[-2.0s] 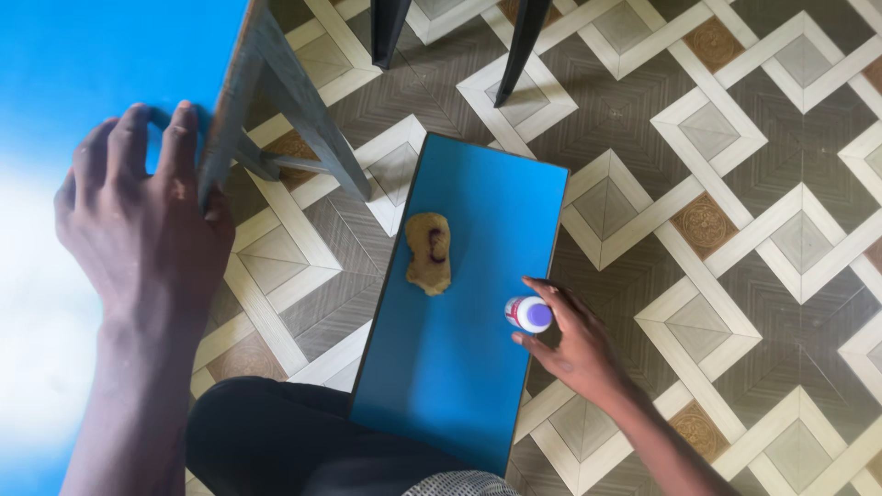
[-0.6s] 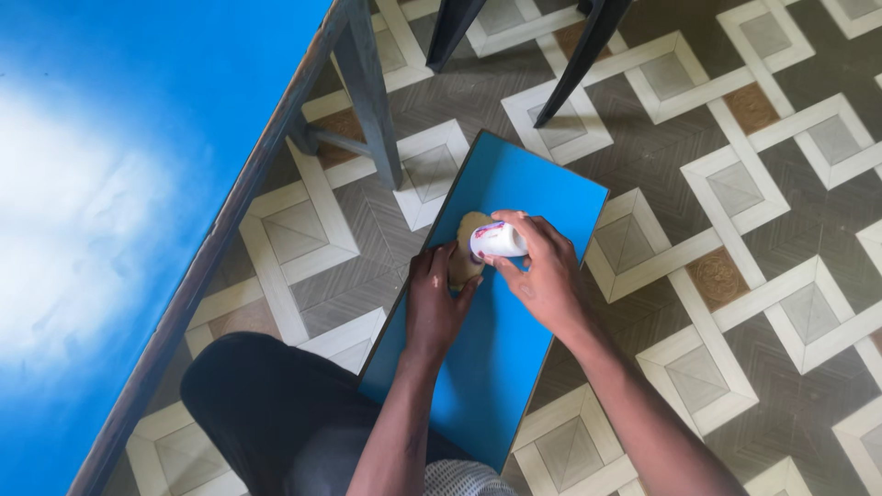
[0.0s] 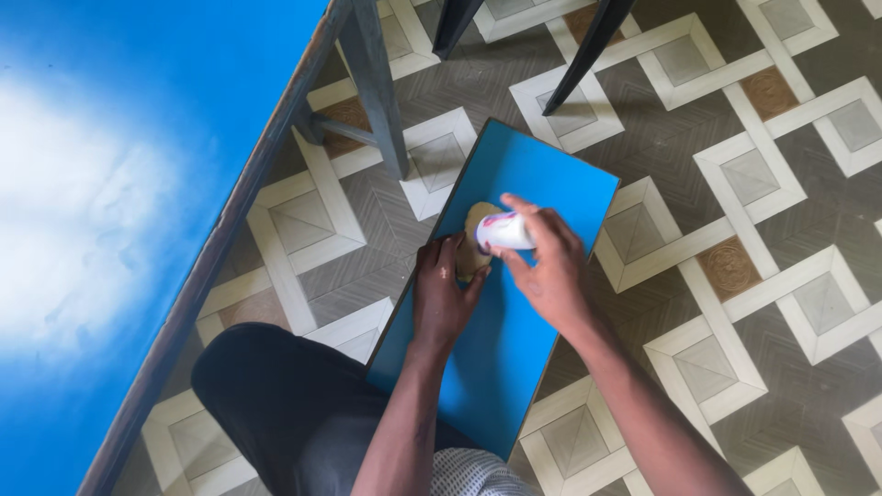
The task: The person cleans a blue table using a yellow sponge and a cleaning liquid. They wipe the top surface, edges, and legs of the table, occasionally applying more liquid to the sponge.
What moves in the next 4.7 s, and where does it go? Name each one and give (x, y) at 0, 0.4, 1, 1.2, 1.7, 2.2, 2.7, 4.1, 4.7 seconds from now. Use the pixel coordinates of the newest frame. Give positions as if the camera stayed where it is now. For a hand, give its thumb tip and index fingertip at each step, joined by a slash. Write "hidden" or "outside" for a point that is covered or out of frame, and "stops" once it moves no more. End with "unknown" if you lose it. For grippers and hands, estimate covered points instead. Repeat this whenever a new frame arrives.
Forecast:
yellow sponge: (475, 240) (474, 239) (478, 237) (480, 240) (482, 244) (387, 190) (333, 65) (252, 29) outside
white bottle with purple cap: (504, 231) (504, 231) (545, 226) (541, 235) (541, 235) (541, 235) (541, 235) hidden hidden
left hand: (483, 274)/(459, 237) (482, 272)/(459, 234) (482, 270)/(457, 233) (485, 272)/(459, 233) (420, 212)/(398, 169) (295, 151)/(282, 97) (202, 86)/(181, 38) (202, 58)/outside (195, 53)/outside
right hand: (496, 249)/(502, 197) (495, 251)/(503, 200) (536, 243)/(577, 211) (532, 246)/(576, 212) (467, 269)/(510, 237) (367, 225)/(403, 183) (311, 94)/(350, 43) (230, 54)/outside outside

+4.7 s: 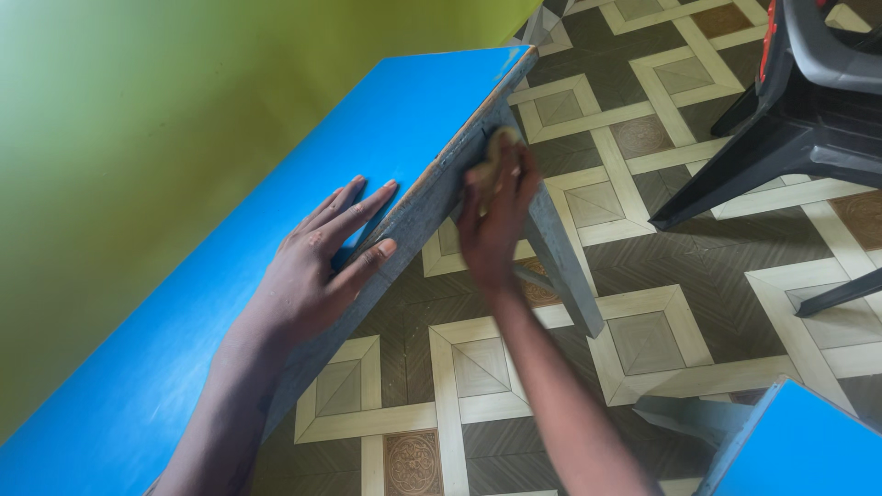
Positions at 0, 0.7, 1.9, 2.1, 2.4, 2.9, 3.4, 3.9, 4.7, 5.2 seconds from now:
yellow sponge: (495, 165) (487, 146) (464, 164) (367, 272) (261, 389) (318, 333) (264, 393) (205, 459) outside outside
left hand: (391, 247)/(389, 187) (394, 235)/(389, 175) (352, 203)/(355, 185) (330, 197)/(314, 196) (279, 282)/(284, 229) (158, 450)/(167, 374) (208, 421)/(145, 359) outside outside outside
right hand: (474, 180)/(506, 138) (465, 163)/(499, 121) (436, 182)/(482, 143) (345, 280)/(387, 231) (240, 402)/(277, 343) (290, 342)/(325, 288) outside (172, 478)/(189, 427) outside outside

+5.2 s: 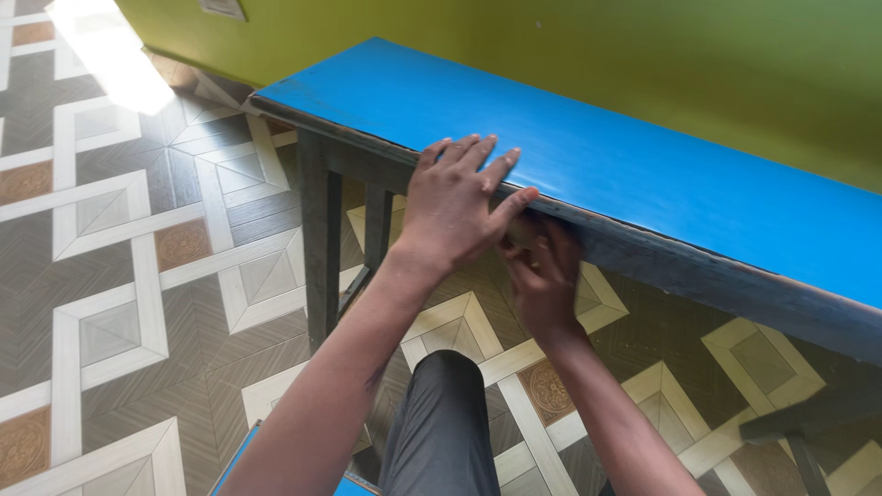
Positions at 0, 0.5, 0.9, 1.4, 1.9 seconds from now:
yellow sponge: (525, 234) (591, 260) (426, 210) (373, 188) (357, 173)
left hand: (533, 195)/(512, 150) (528, 197)/(503, 157) (531, 187)/(506, 165) (526, 186)/(513, 190) (523, 185)/(509, 183)
right hand: (521, 254)/(508, 239) (594, 282)/(589, 275) (449, 240)/(457, 212) (398, 227)/(378, 197) (387, 209)/(365, 181)

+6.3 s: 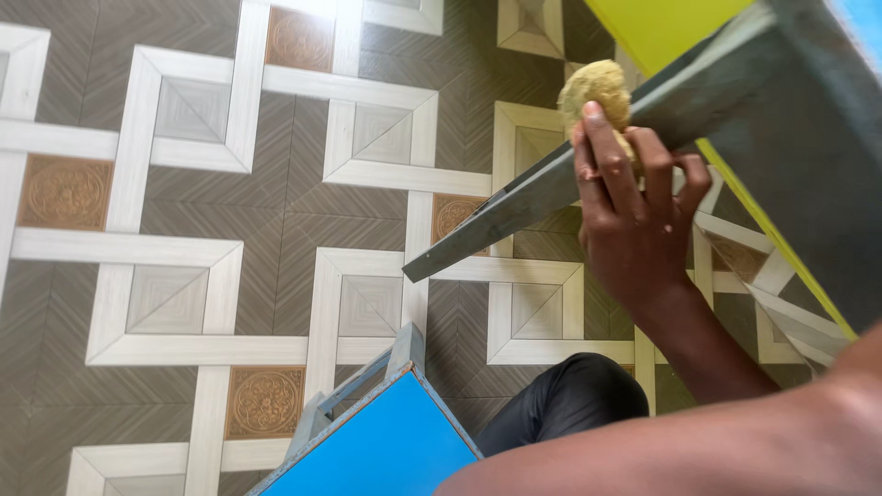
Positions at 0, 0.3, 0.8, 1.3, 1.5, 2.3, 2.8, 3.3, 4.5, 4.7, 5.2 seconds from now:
yellow sponge: (598, 113) (708, 155) (866, 349) outside outside outside outside outside outside outside outside
right hand: (596, 169)/(594, 141) (696, 219)/(690, 180) (871, 403)/outside (858, 433)/outside outside outside outside outside outside outside outside

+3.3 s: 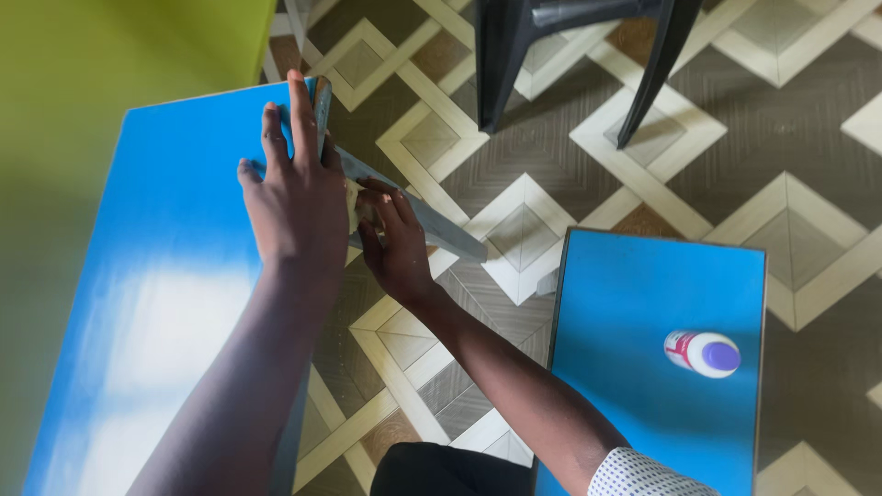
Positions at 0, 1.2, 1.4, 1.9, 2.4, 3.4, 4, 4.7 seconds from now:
yellow sponge: (356, 207) (418, 204) (429, 239) (449, 248) (419, 244) (436, 224) (426, 249) (386, 223)
left hand: (319, 182)/(313, 121) (319, 214)/(358, 141) (311, 182)/(333, 133) (348, 199)/(352, 151) (386, 243)/(390, 204) (415, 250)/(422, 222) (404, 265)/(406, 247) (388, 282)/(378, 238)
right hand: (366, 227)/(360, 200) (419, 225)/(429, 209) (423, 250)/(436, 242) (442, 257)/(451, 256) (412, 256)/(424, 250) (431, 232)/(438, 236) (413, 258)/(413, 251) (387, 250)/(386, 236)

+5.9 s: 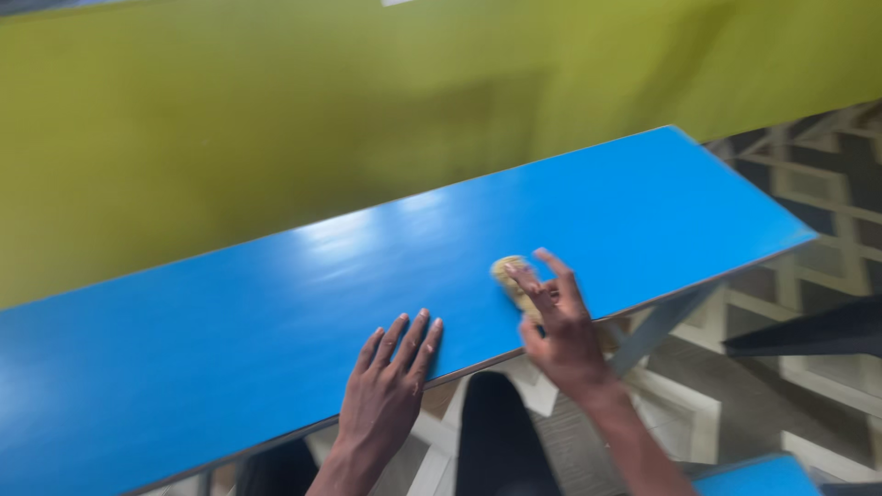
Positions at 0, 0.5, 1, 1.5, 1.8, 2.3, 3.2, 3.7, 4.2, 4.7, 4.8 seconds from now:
yellow sponge: (520, 285) (567, 248) (571, 258) (616, 303) (620, 305) (593, 218) (62, 436) outside outside outside outside
long blue table with grey legs: (372, 303) (341, 315) (322, 317) (343, 347) outside stops
left hand: (410, 366)/(433, 320) (203, 450)/(208, 407) (205, 454)/(210, 413) outside/(213, 464) outside/(206, 434) (233, 416)/(205, 358) (39, 463)/(38, 438) outside outside outside outside
right hand: (528, 318)/(511, 272) (570, 333)/(538, 278) (570, 329)/(536, 291) (607, 400)/(582, 346) (603, 330)/(607, 281) (560, 229)/(576, 219) (74, 445)/(42, 430) outside (180, 483)/(137, 487) outside outside

